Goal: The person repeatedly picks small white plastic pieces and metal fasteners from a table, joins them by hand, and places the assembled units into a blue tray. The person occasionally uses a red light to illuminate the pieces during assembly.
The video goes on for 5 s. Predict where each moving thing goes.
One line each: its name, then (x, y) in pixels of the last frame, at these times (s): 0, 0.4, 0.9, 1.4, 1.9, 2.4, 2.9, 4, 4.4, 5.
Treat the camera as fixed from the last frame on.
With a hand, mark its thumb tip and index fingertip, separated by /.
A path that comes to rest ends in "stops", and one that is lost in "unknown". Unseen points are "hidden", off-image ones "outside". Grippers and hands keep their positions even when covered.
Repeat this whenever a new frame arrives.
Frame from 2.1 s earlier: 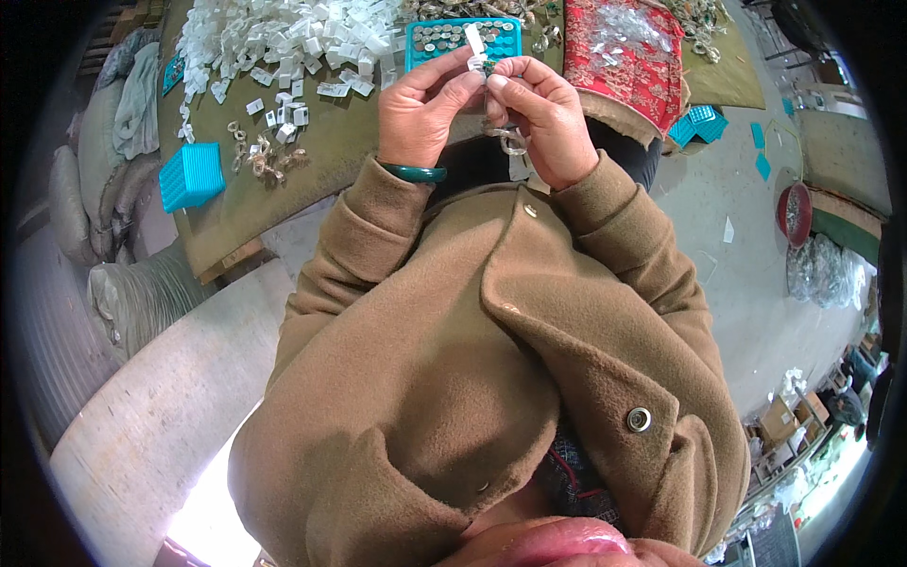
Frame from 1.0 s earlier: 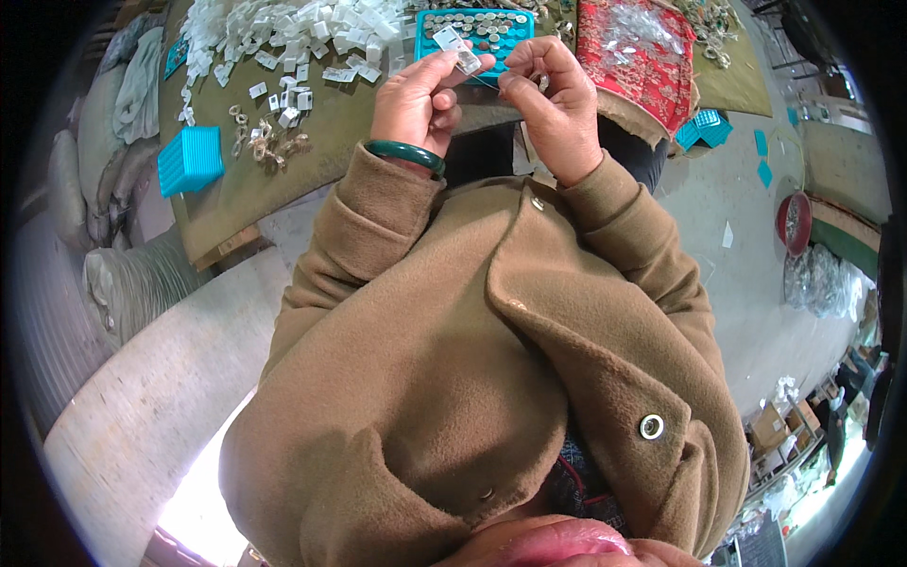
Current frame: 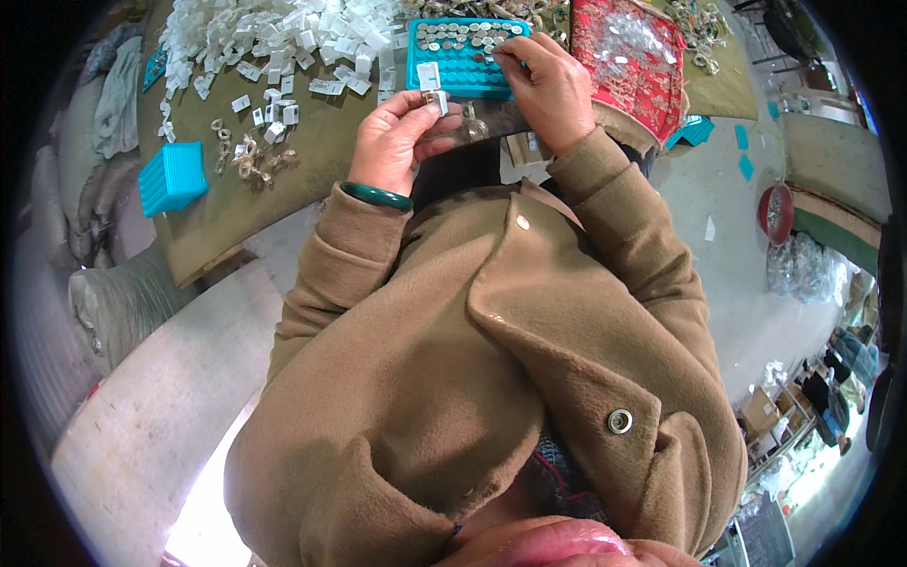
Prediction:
white plastic battery case: (432, 89) (447, 85) (446, 77) (444, 68) (451, 69) (456, 66) (466, 69) (463, 68) (467, 73) (465, 78)
left hand: (431, 105)/(439, 95) (443, 100)/(452, 93) (440, 93)/(451, 84) (441, 85)/(449, 79) (448, 96)/(454, 82) (452, 92)/(457, 79) (464, 88)/(471, 79) (455, 80)/(463, 81) (460, 90)/(468, 87) (465, 98)/(467, 81)
right hand: (501, 57)/(503, 48) (492, 61)/(496, 55) (501, 58)/(498, 52) (482, 64)/(494, 59) (458, 87)/(467, 77) (463, 85)/(468, 77) (484, 96)/(472, 83) (491, 64)/(488, 56) (477, 91)/(479, 78) (481, 99)/(475, 89)

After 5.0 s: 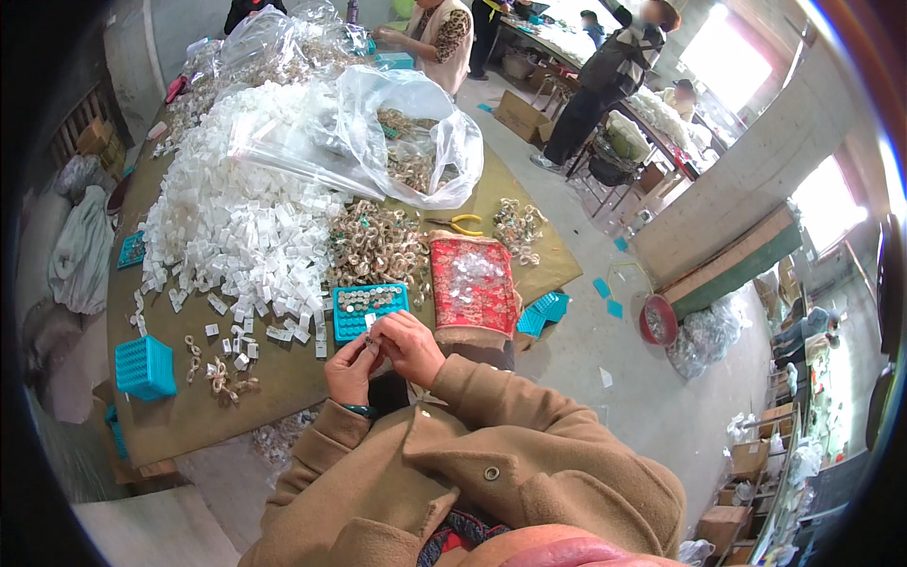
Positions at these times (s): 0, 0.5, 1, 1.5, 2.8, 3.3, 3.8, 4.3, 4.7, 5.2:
white plastic battery case: (371, 329) (383, 320) (396, 329) (398, 339) (425, 344) (428, 346) (428, 347) (440, 330) (442, 320) (459, 300)
coiled LED wire with circuit board: hidden hidden (415, 370) (422, 379) (419, 381) (419, 384) (417, 386) (423, 369) (427, 360) (451, 340)
left hand: (373, 343)/(372, 331) (382, 337)/(392, 331) (384, 342)/(391, 342) (385, 333)/(398, 339) (426, 347)/(434, 346) (427, 346)/(434, 347) (425, 345)/(437, 346) (427, 326)/(442, 328) (431, 318)/(444, 318) (454, 300)/(457, 297)
right hand: (383, 342)/(379, 336) (384, 333)/(378, 320) (398, 322)/(382, 328) (404, 353)/(388, 327) (464, 301)/(466, 296) (454, 311)/(458, 309) (461, 308)/(465, 304) (463, 308)/(466, 299) (473, 299)/(467, 295) (475, 296)/(471, 292)

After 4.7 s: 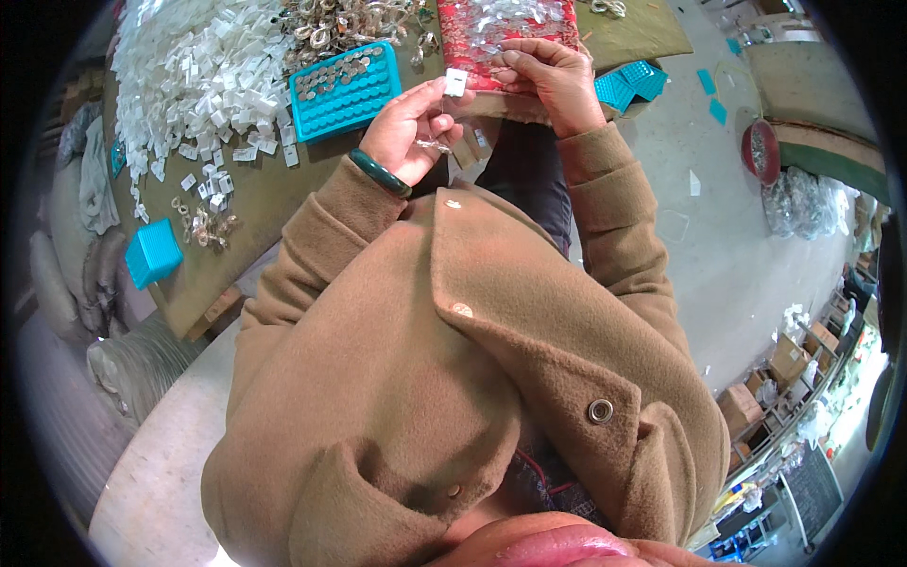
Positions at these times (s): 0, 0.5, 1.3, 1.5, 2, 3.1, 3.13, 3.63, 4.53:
white plastic battery case: (455, 84) (487, 49) (478, 33) (485, 34) (483, 52) (272, 130) (256, 139) (200, 192) (189, 216)
coiled LED wire with circuit board: (434, 145) (474, 110) (479, 92) (485, 97) (480, 119) (289, 176) (271, 176) (243, 200) (202, 240)
coiled LED wire with circuit board: (422, 47) (422, 47) (422, 47) (422, 47) (422, 47) (422, 47) (422, 47) (422, 47) (424, 67)
small clear plastic tab: (499, 65) (499, 48) (490, 33) (483, 39) (483, 50) hidden hidden hidden hidden
left hand: (435, 82)/(460, 80) (464, 54)/(473, 49) (448, 42)/(459, 46) (456, 43)/(474, 43) (449, 50)/(478, 56) (293, 129)/(293, 120) (274, 136)/(272, 126) (209, 197)/(198, 192) (311, 120)/(317, 102)
right hand: (508, 52)/(500, 47) (509, 47)/(503, 41) (500, 36)/(491, 31) (492, 46)/(490, 36) (490, 58)/(492, 48) (449, 12)/(445, 9) (447, 6)/(447, 3) (445, 41)/(452, 32) (447, 30)/(455, 24)

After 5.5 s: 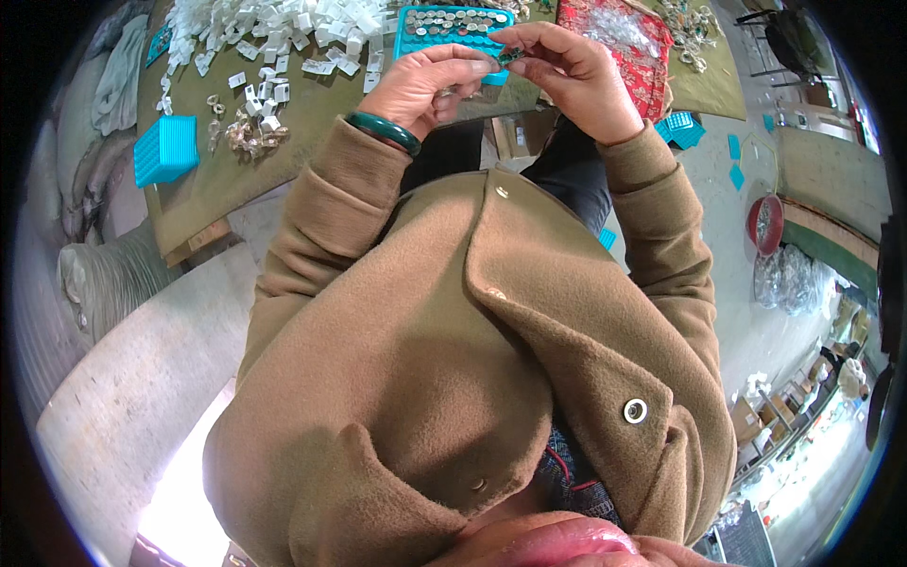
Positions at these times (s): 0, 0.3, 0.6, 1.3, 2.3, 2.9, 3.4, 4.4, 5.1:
white plastic battery case: hidden hidden hidden hidden (438, 53) (451, 48) (463, 47) (426, 61) (411, 72)
coiled LED wire with circuit board: (479, 78) (480, 67) (467, 79) (426, 110) (468, 117) (468, 124) (474, 117) (455, 90) (447, 102)
left hand: (477, 60)/(485, 62) (477, 59)/(481, 57) (471, 68)/(470, 61) (393, 91)/(397, 79) (444, 77)/(443, 54) (433, 70)/(443, 42) (449, 70)/(456, 49) (404, 61)/(423, 59) (402, 86)/(415, 75)
right hand: (517, 62)/(496, 39) (509, 50)/(508, 38) (486, 64)/(485, 57) (473, 73)/(470, 71) (460, 70)/(459, 64) (474, 68)/(466, 66) (463, 71)/(464, 68) (456, 81)/(461, 71) (485, 24)/(483, 15)

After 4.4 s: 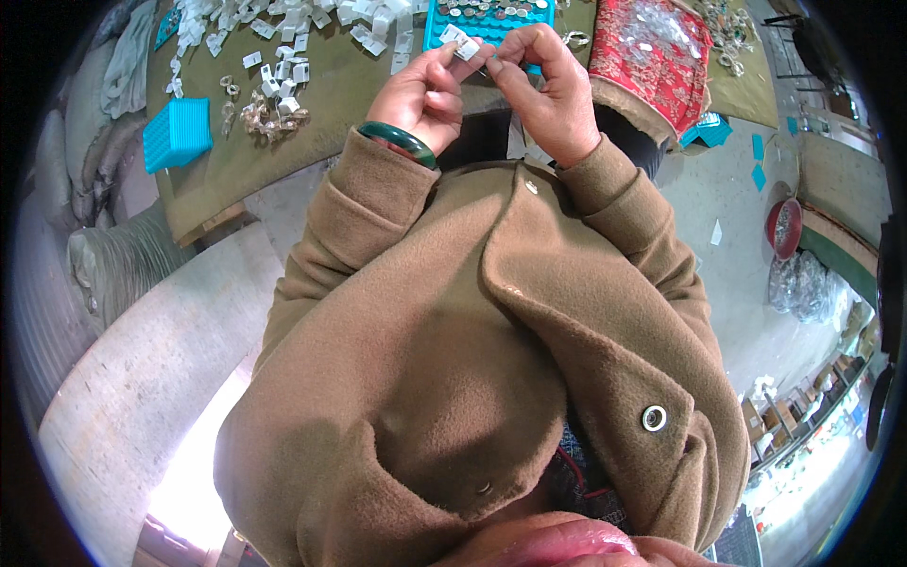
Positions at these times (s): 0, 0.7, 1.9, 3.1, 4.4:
white plastic battery case: (461, 44) (444, 55) (483, 25) (469, 31) (497, 34)
left hand: (437, 44)/(457, 42) (435, 70)/(448, 58) (471, 41)/(481, 34) (458, 41)/(472, 43) (481, 57)/(498, 52)
right hand: (494, 68)/(501, 58) (524, 9)/outside (518, 24)/(517, 9) (503, 17)/(504, 8) (506, 41)/(495, 42)

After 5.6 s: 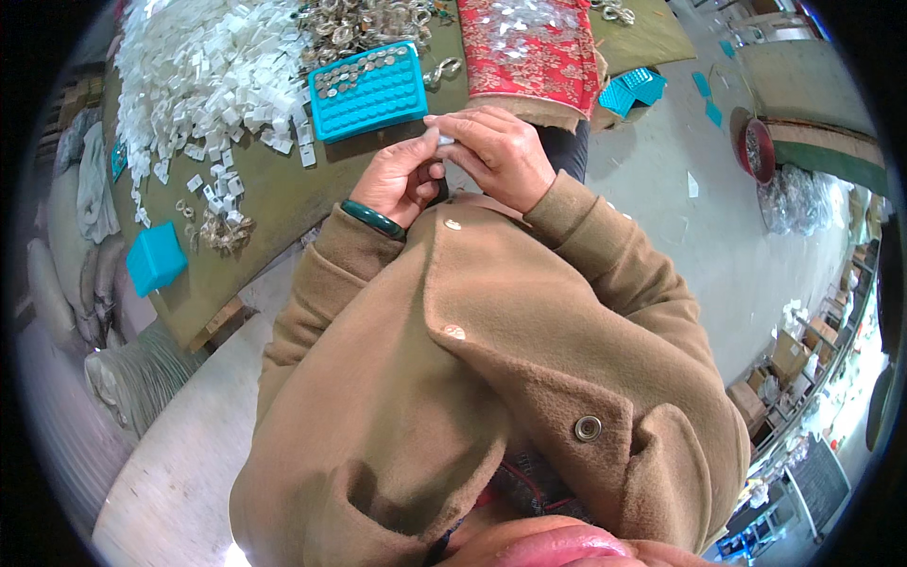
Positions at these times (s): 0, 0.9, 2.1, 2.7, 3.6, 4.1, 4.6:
white plastic battery case: (445, 140) (453, 118) (408, 121) (401, 127) hidden hidden hidden
coiled LED wire with circuit board: hidden (443, 175) (412, 177) (392, 181) hidden hidden hidden
coiled LED wire with circuit board: (444, 71) (444, 71) (444, 71) (444, 71) (471, 46) (418, 104) (422, 155)
left hand: (423, 129)/(439, 131) (441, 114)/(467, 116) (391, 114)/(411, 121) (392, 126)/(399, 130) (204, 199)/(184, 192) (366, 101)/(384, 89) (393, 120)/(413, 124)
right hand: (450, 148)/(435, 118) (512, 68)/(512, 63) (415, 115)/(409, 108) (421, 127)/(416, 117) (480, 52)/(475, 40) (423, 113)/(416, 103) (422, 115)/(406, 99)

